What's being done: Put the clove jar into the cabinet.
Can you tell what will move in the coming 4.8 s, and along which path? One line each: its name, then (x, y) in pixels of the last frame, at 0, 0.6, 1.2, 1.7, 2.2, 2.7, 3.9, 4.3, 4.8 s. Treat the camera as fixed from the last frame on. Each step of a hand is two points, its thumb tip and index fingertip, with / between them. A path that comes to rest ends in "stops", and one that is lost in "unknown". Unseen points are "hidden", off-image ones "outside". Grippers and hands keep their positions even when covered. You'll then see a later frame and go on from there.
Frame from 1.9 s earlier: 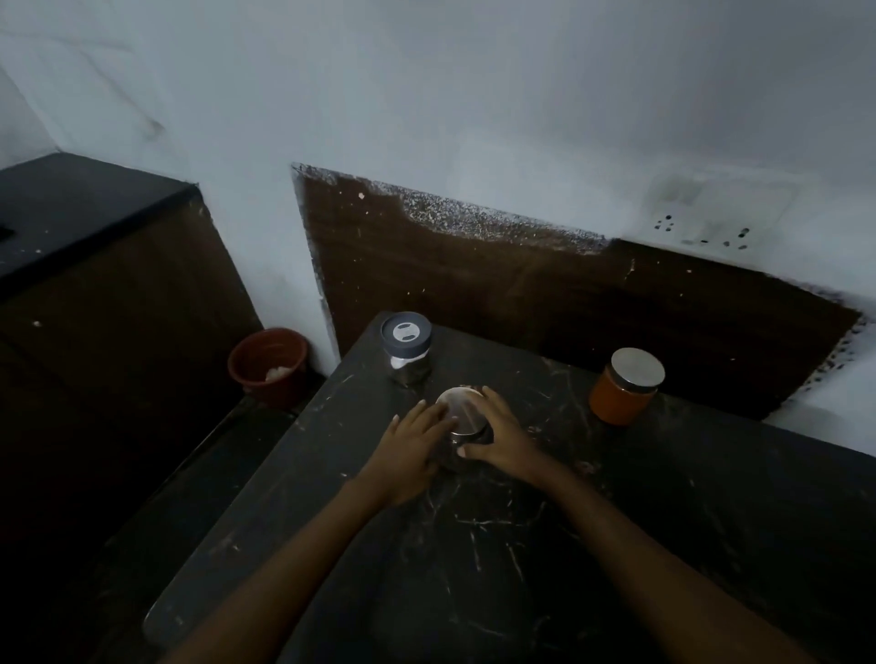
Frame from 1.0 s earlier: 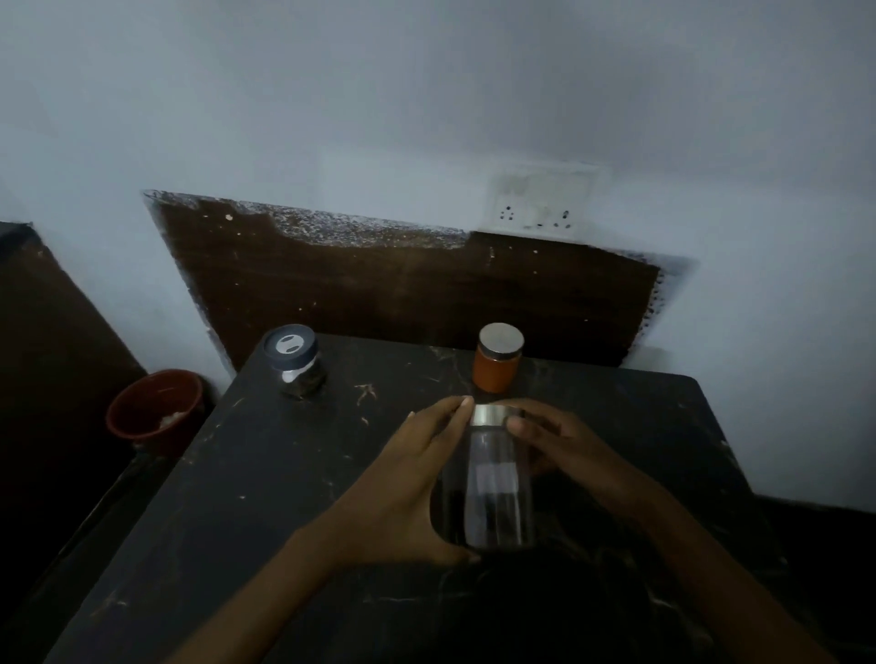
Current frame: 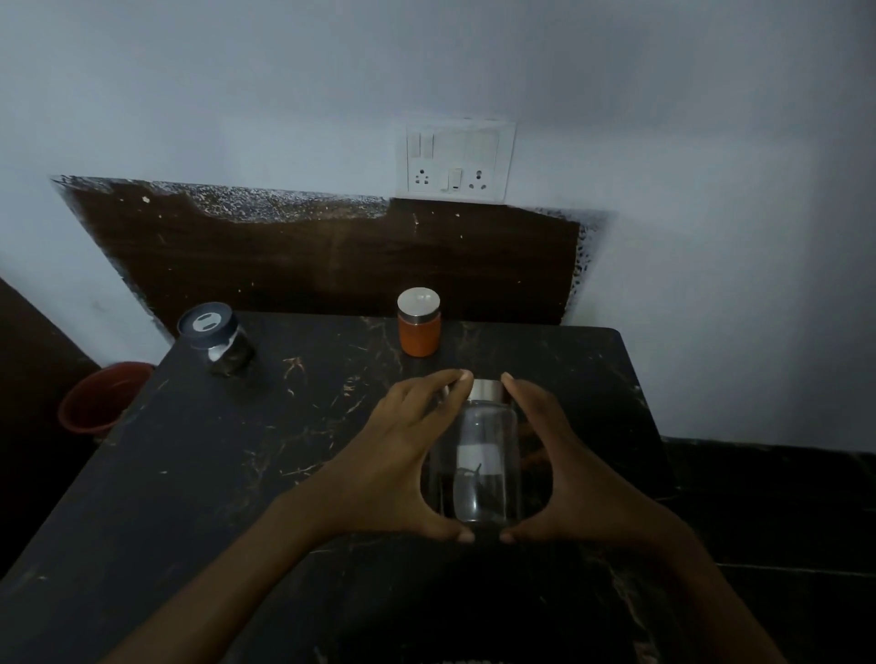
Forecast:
steel-lidded clove jar: (482, 453) (490, 425) (490, 425) (492, 423) (490, 425) (494, 360) outside outside outside
left hand: (474, 535)/(476, 370) (486, 512)/(456, 342) (492, 513)/(470, 341) (485, 515)/(463, 337) (479, 511)/(466, 339) (477, 456)/(468, 267) outside outside outside
right hand: (494, 533)/(505, 370) (502, 519)/(513, 348) (494, 514)/(509, 342) (503, 520)/(522, 340) (513, 522)/(523, 332) (517, 464)/(523, 267) unknown

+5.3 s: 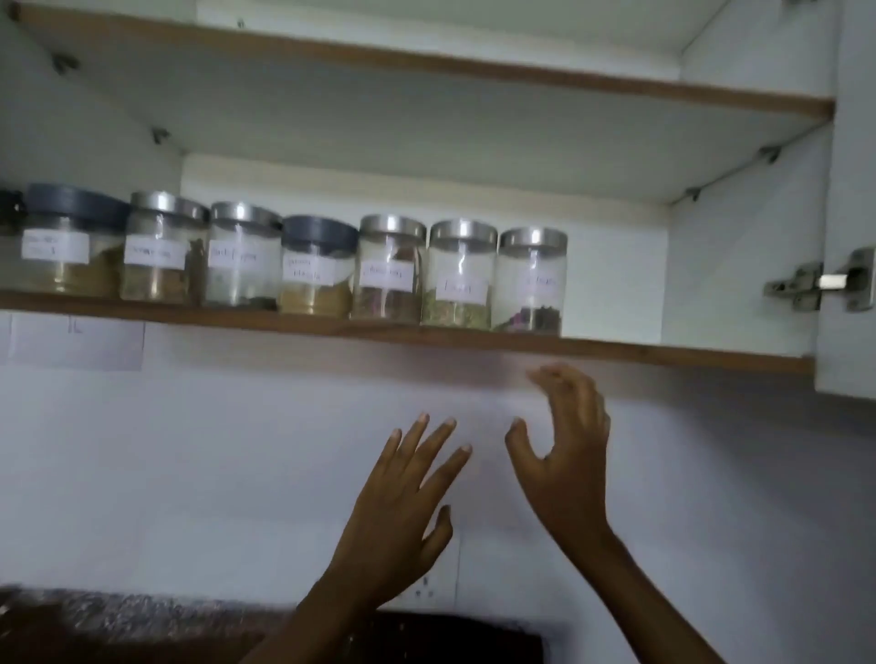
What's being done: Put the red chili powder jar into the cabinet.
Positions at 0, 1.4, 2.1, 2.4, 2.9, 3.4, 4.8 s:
left hand: (452, 507)/(470, 444) outside outside unknown
right hand: (518, 415)/(527, 369) outside outside outside unknown

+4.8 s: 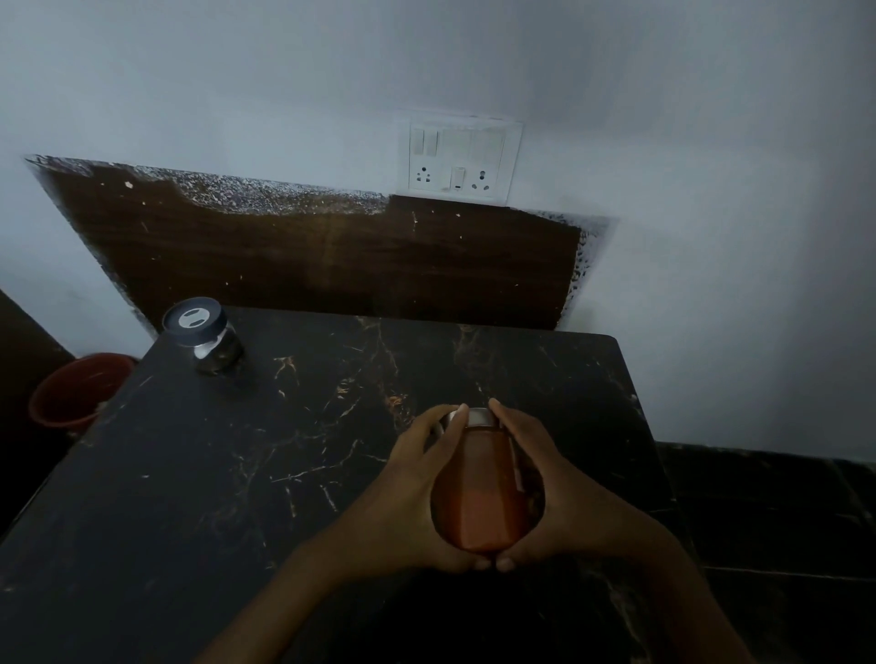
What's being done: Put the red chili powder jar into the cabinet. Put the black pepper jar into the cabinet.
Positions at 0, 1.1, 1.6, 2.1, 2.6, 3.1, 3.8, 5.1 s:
red chili powder jar: (480, 482) (485, 468) (496, 432) (627, 79) outside outside outside hidden
left hand: (497, 566)/(473, 397) (480, 551)/(453, 384) (483, 514)/(465, 345) (577, 215)/outside unknown
right hand: (492, 558)/(497, 395) (495, 544)/(506, 386) (500, 514)/(514, 346) (596, 218)/outside unknown

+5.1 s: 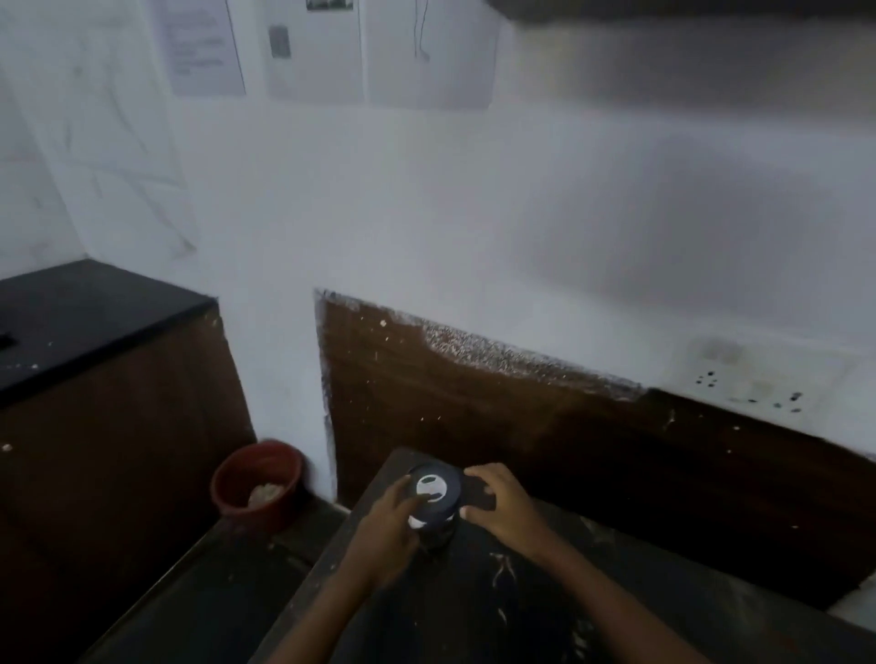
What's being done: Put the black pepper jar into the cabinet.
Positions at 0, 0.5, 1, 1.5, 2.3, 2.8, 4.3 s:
gray-lidded black pepper jar: (434, 505) (428, 506) (579, 648) outside outside outside outside
left hand: (421, 525)/(431, 483) (392, 565)/(397, 498) outside/(517, 561) outside outside outside outside
right hand: (462, 511)/(463, 474) (430, 524)/(444, 507) (630, 618)/(632, 597) outside outside outside outside

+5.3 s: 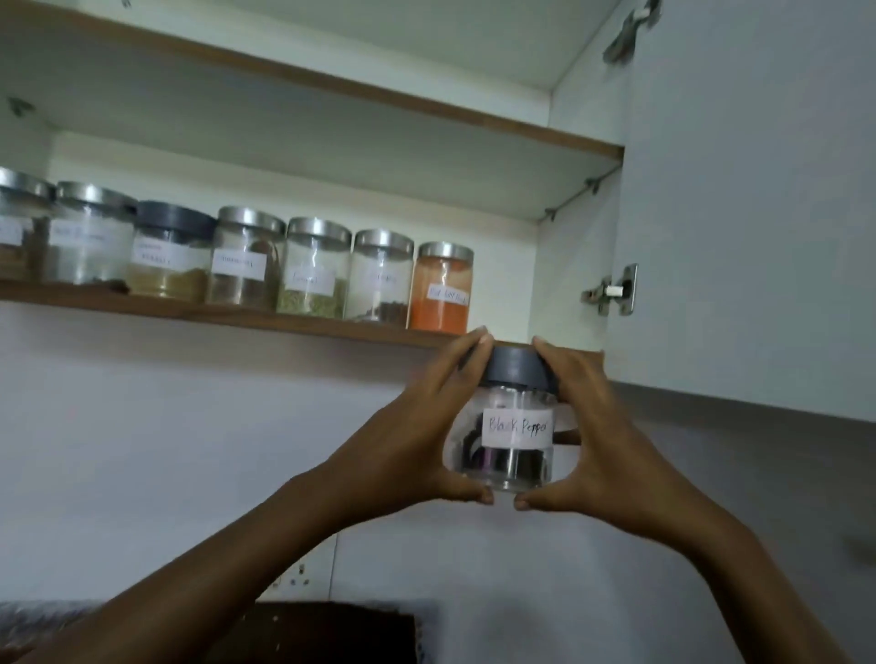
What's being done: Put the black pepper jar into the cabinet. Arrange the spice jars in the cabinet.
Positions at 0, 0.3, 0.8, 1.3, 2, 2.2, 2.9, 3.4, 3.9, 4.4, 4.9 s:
gray-lidded black pepper jar: (513, 418) (531, 300) (506, 298) (499, 299) (489, 297) stops
gray-lidded coriander powder jar: hidden hidden hidden outside outside outside outside outside (10, 246) (31, 253) (32, 252)
steel-lidded brown spice jar: (16, 226) (16, 226) (16, 226) (16, 226) (16, 226) (16, 226) outside (37, 238) (76, 254) (101, 261) (101, 262)
left hand: (501, 502)/(491, 327) (452, 376)/(417, 291) (422, 401)/(405, 309) (420, 402)/(407, 310) (151, 346)/(173, 278) (48, 332)/(79, 275) outside outside (2, 249)/(12, 196) (6, 243)/(37, 222) (19, 246)/(46, 205)
right hand: (509, 513)/(531, 337) (524, 369)/(558, 238) (506, 344)/(520, 256) (486, 329)/(528, 255) (288, 327)/(304, 273) (185, 313)/(199, 264) outside (26, 245)/(24, 183) (55, 219)/(65, 201) (83, 242)/(84, 209) (87, 244)/(90, 226)

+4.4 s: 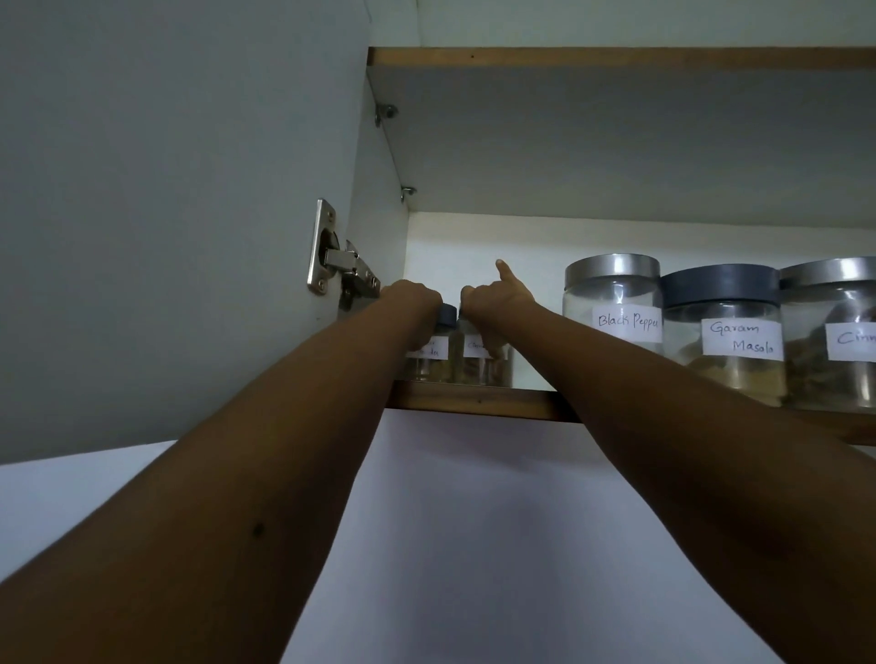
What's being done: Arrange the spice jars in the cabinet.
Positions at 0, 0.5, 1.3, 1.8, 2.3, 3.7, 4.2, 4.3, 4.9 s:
gray-lidded coriander powder jar: (431, 345) (431, 345) (470, 336) stops
steel-lidded black pepper jar: (613, 316) (613, 316) (613, 316) (613, 316) (623, 329) (556, 349) stops
gray-lidded garam masala jar: (725, 335) (725, 335) (725, 335) (725, 335) (717, 337) (616, 355) stops
left hand: (414, 337)/(426, 311) (420, 338)/(431, 291) (470, 283)/(464, 272) (606, 283)/(623, 197) (626, 328)/(625, 247) (555, 298)/(554, 299) (545, 313)/(550, 299) (546, 313)/(551, 298) (557, 313)/(558, 266)
right hand: (482, 328)/(472, 291) (484, 329)/(472, 309) (492, 270)/(500, 274) (745, 240)/(735, 218) (743, 326)/(736, 286) (626, 335)/(618, 319) (617, 334)/(614, 321) (618, 333)/(615, 322) (624, 323)/(617, 305)

